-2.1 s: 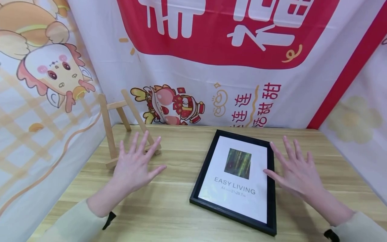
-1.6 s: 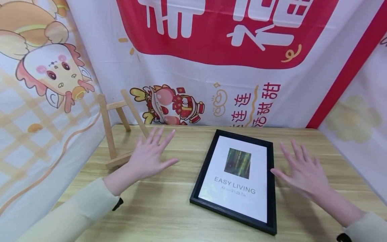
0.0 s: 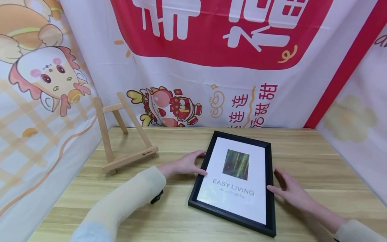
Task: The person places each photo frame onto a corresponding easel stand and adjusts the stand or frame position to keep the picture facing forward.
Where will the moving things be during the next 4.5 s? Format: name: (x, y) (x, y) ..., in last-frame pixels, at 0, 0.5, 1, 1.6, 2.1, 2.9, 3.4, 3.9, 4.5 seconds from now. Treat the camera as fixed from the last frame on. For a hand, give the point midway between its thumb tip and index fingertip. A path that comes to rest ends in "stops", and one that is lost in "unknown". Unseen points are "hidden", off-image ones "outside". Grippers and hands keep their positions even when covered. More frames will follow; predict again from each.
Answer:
black photo frame: (234, 178) (234, 178) (234, 177) (233, 170) (224, 156) (184, 143) (157, 131) (132, 120) (113, 111)
left hand: (204, 161) (205, 161) (204, 160) (200, 155) (189, 146) (144, 146) (116, 143) (89, 136) (69, 129)
right hand: (268, 175) (265, 177) (265, 176) (265, 166) (257, 153) (217, 134) (192, 118) (170, 106) (154, 97)

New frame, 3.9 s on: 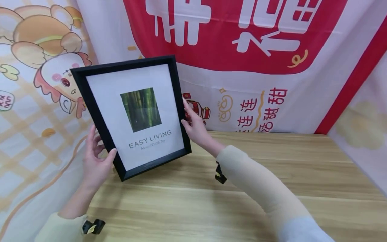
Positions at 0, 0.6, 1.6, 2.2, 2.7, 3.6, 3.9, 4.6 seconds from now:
black photo frame: (143, 122) (126, 113) (124, 116) (126, 116) (126, 117) (126, 117) (127, 118) (144, 117)
small wooden easel: (132, 135) (132, 135) (132, 135) (132, 135) (132, 135) (132, 141) (132, 142) (149, 140)
left hand: (103, 137) (86, 129) (86, 128) (88, 127) (94, 146) (105, 162) (107, 162) (124, 160)
right hand: (179, 109) (165, 100) (158, 105) (158, 107) (165, 127) (162, 138) (164, 139) (178, 138)

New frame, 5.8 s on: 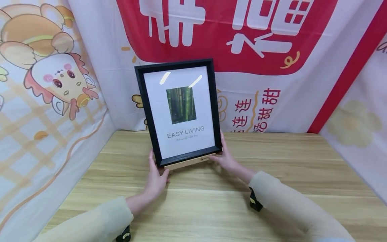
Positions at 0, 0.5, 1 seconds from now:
black photo frame: (183, 117) (196, 117) (207, 116)
small wooden easel: (186, 141) (198, 142) (207, 143)
left hand: (157, 158) (169, 157) (176, 154)
right hand: (212, 143) (225, 146) (233, 149)

